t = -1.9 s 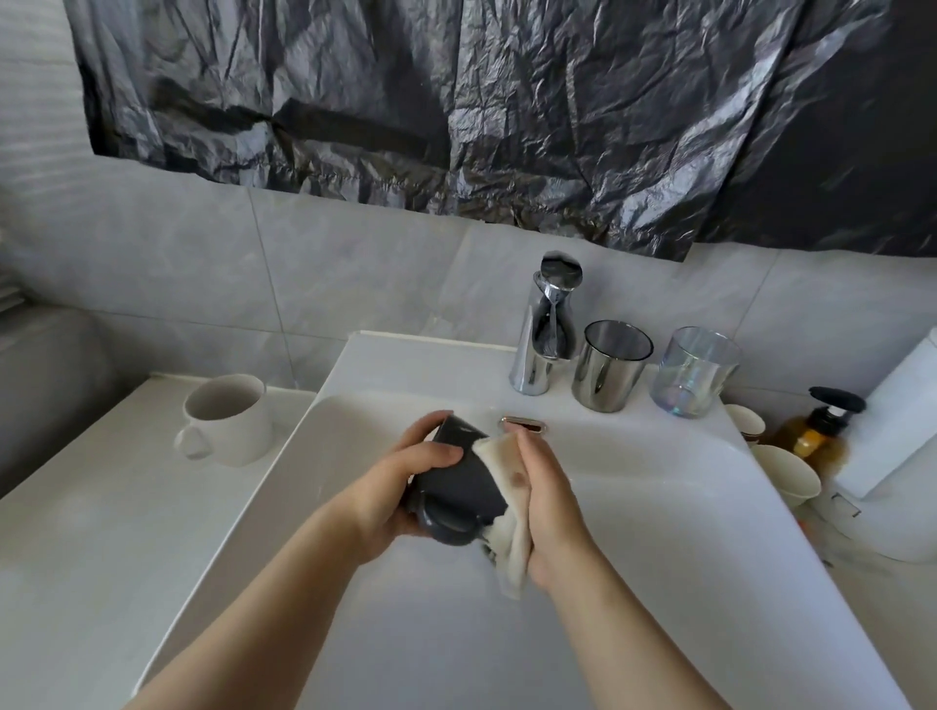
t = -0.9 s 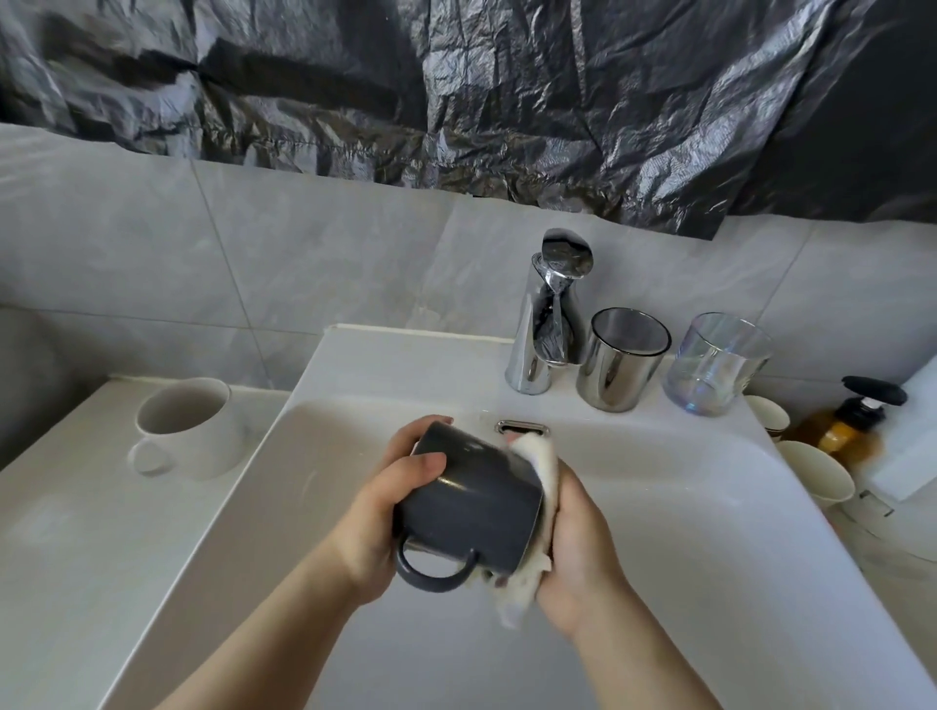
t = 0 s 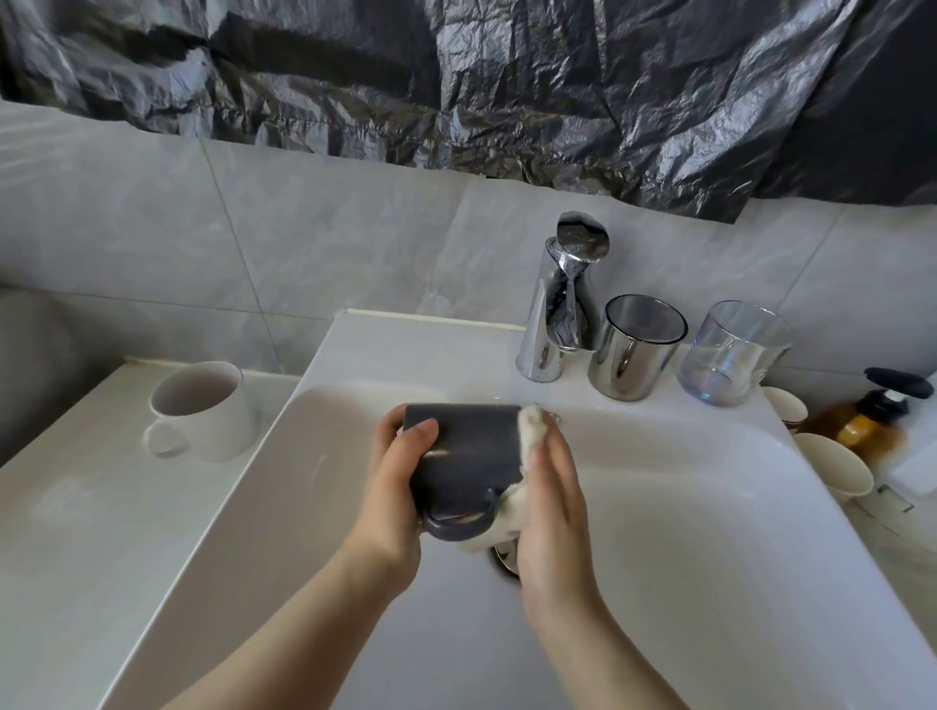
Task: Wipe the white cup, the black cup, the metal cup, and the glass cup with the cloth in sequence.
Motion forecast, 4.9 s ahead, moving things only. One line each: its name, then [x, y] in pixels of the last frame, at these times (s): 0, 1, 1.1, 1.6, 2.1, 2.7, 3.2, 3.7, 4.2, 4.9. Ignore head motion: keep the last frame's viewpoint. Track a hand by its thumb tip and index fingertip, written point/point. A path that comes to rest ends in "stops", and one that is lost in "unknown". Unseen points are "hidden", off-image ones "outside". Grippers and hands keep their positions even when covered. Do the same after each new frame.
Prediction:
black mug: [464, 463] [455, 456] [468, 480] [467, 467] [462, 459] [465, 504] [485, 499] [437, 462] [447, 478] [482, 475]
cream polka-dot cloth: [515, 490] [494, 500] [511, 509] [524, 522] [517, 527] [531, 549] [550, 530] [475, 500] [466, 564] [502, 536]
left hand: [443, 425]/[445, 414] [467, 451]/[450, 407] [478, 469]/[466, 408] [460, 439]/[440, 391] [433, 444]/[449, 421] [474, 437]/[482, 477] [497, 474]/[478, 470] [435, 427]/[447, 457] [436, 424]/[437, 444] [468, 453]/[475, 413]
right hand: [521, 430]/[495, 403] [499, 444]/[494, 409] [528, 451]/[513, 408] [524, 441]/[498, 444] [521, 431]/[520, 427] [522, 433]/[525, 478] [588, 423]/[587, 460] [473, 505]/[487, 431] [444, 548]/[433, 498] [472, 519]/[444, 469]

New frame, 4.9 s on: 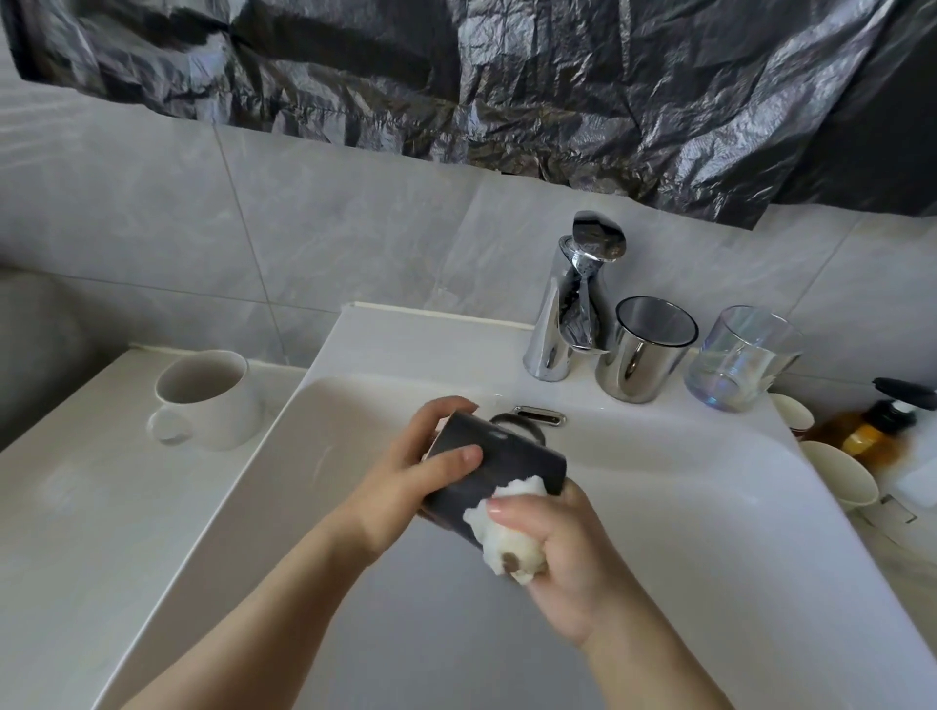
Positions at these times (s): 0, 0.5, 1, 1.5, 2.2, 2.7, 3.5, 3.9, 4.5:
black mug: [490, 471] [499, 479] [491, 483] [497, 479] [496, 474] [473, 492] [501, 486] [487, 492] [490, 481]
cream polka-dot cloth: [509, 533] [523, 536] [504, 591] [512, 562] [489, 574] [480, 607] [516, 573] [488, 612] [487, 570]
left hand: [479, 449]/[485, 410] [476, 442]/[488, 406] [467, 414]/[479, 416] [455, 419]/[480, 410] [482, 428]/[482, 405] [454, 411]/[483, 434] [487, 432]/[492, 405] [485, 424]/[485, 416] [486, 422]/[478, 408]
right hand: [481, 516]/[452, 464] [496, 506]/[471, 503] [467, 575]/[432, 524] [476, 529]/[495, 549] [471, 537]/[448, 512] [457, 554]/[459, 502] [480, 550]/[444, 466] [471, 583]/[428, 532] [457, 539]/[432, 501]

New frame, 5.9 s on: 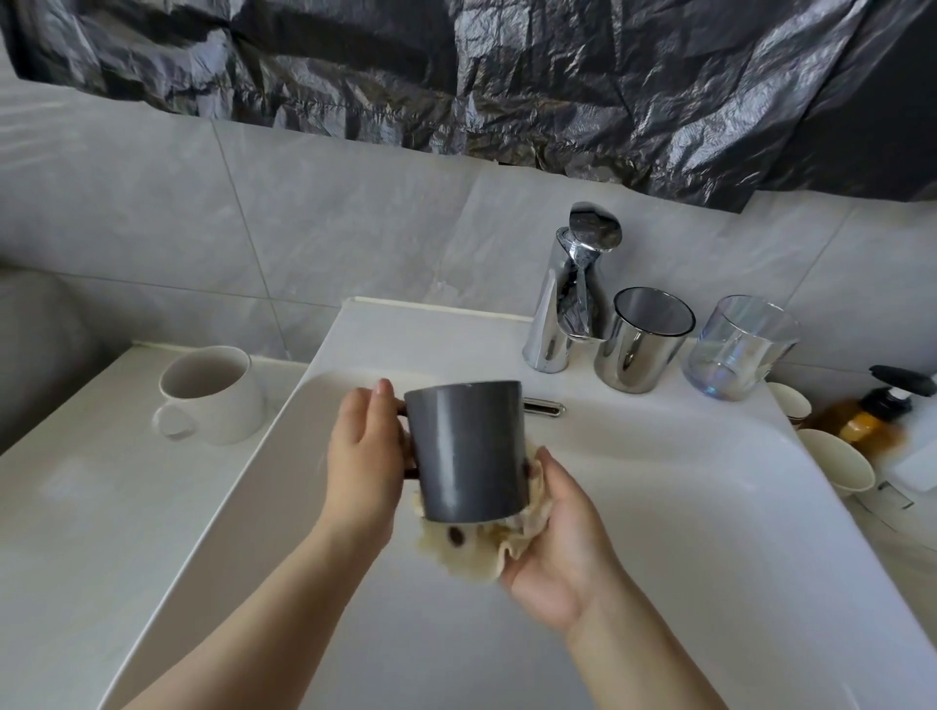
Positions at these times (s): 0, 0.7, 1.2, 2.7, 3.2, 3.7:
black mug: [467, 451] [450, 454] [206, 384] [108, 385] [121, 402] [121, 402]
cream polka-dot cloth: [486, 536] [526, 497] [196, 474] [131, 452] [534, 579] [770, 579]
left hand: [382, 379]/[401, 418] [361, 417]/[349, 493] [59, 383]/[44, 453] [33, 411]/[39, 420] [422, 457]/[429, 469] [652, 461]/[670, 468]
right hand: [530, 450]/[470, 452] [525, 457]/[528, 447] [204, 402]/[205, 395] [139, 410]/[133, 403] [541, 507]/[542, 490] [763, 512]/[768, 505]

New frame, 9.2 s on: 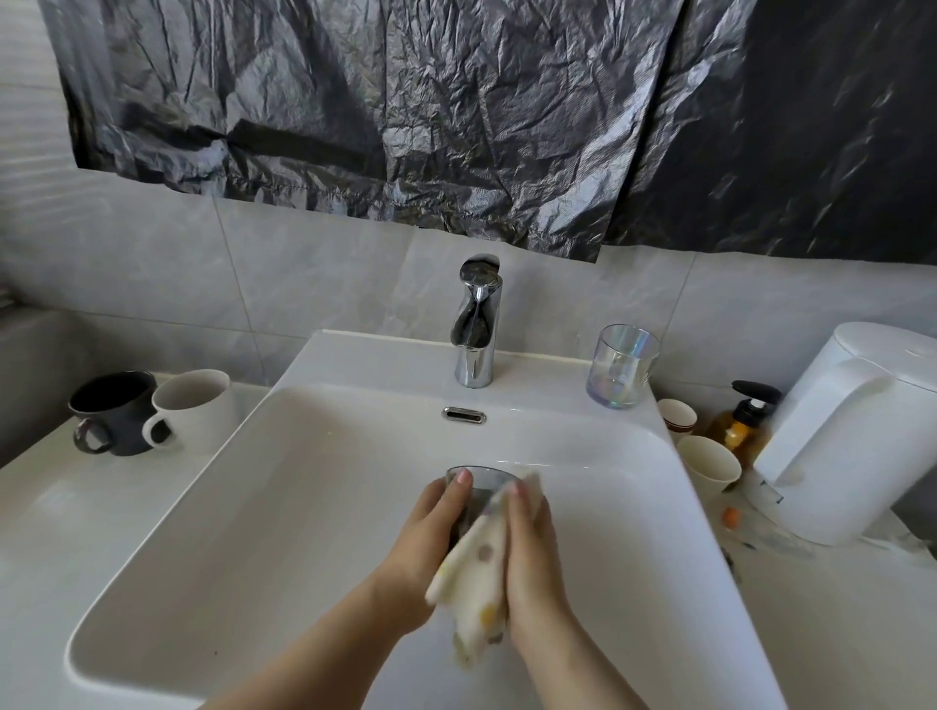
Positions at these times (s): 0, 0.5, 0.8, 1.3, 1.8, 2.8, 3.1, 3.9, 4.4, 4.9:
cream polka-dot cloth: hidden hidden hidden hidden hidden hidden [465, 556] [493, 591] [488, 578] [473, 608]
shiny metal cup: hidden hidden hidden hidden hidden hidden [429, 539] [467, 516] [461, 499] [432, 568]

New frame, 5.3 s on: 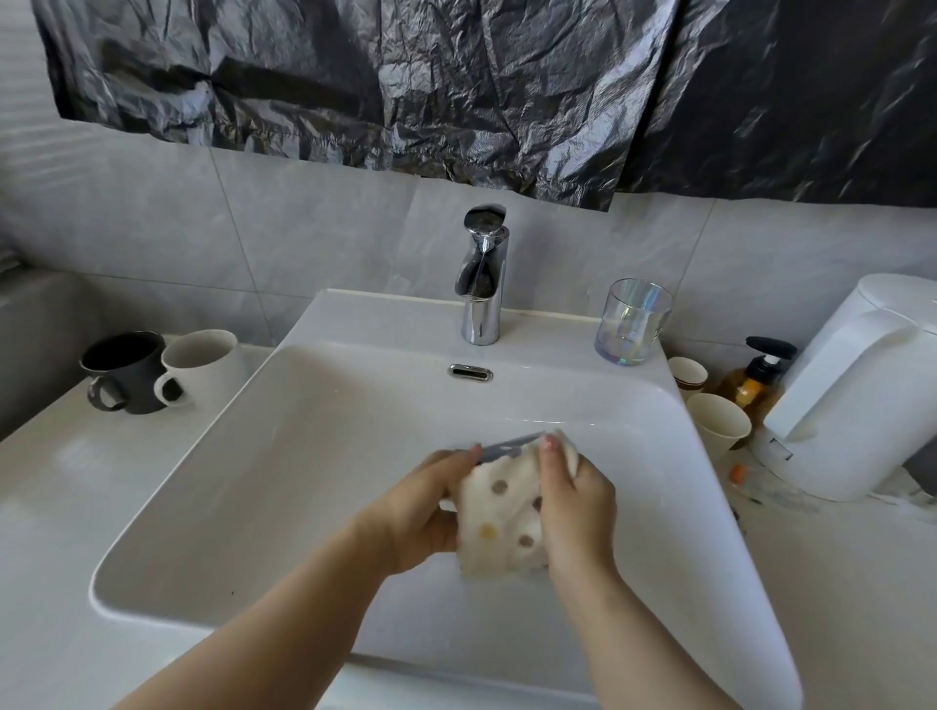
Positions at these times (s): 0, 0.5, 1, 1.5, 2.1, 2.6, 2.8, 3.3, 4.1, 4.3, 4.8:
cream polka-dot cloth: [505, 509] [469, 504] [572, 489] [505, 462] [524, 565] [523, 487] [526, 475] [507, 477] [494, 549] [527, 547] [532, 546]
shiny metal cup: [498, 451] [475, 451] [457, 464] [448, 468] [494, 494] [478, 484] [470, 479] [473, 486] [485, 478] [495, 501] [502, 499]
left hand: [480, 448]/[501, 461] [449, 444]/[451, 440] [441, 437]/[448, 435] [435, 424]/[447, 452] [488, 468]/[481, 436] [444, 422]/[472, 468] [436, 427]/[461, 474] [443, 426]/[456, 479] [474, 445]/[467, 429] [486, 470]/[487, 450] [496, 475]/[491, 442]
right hand: [539, 431]/[524, 462] [453, 484]/[488, 466] [602, 439]/[601, 450] [443, 539]/[446, 455] [469, 519]/[448, 477] [443, 534]/[448, 465] [457, 518]/[461, 468] [453, 537]/[449, 463] [457, 500]/[443, 468] [485, 495]/[464, 480] [488, 503]/[474, 474]

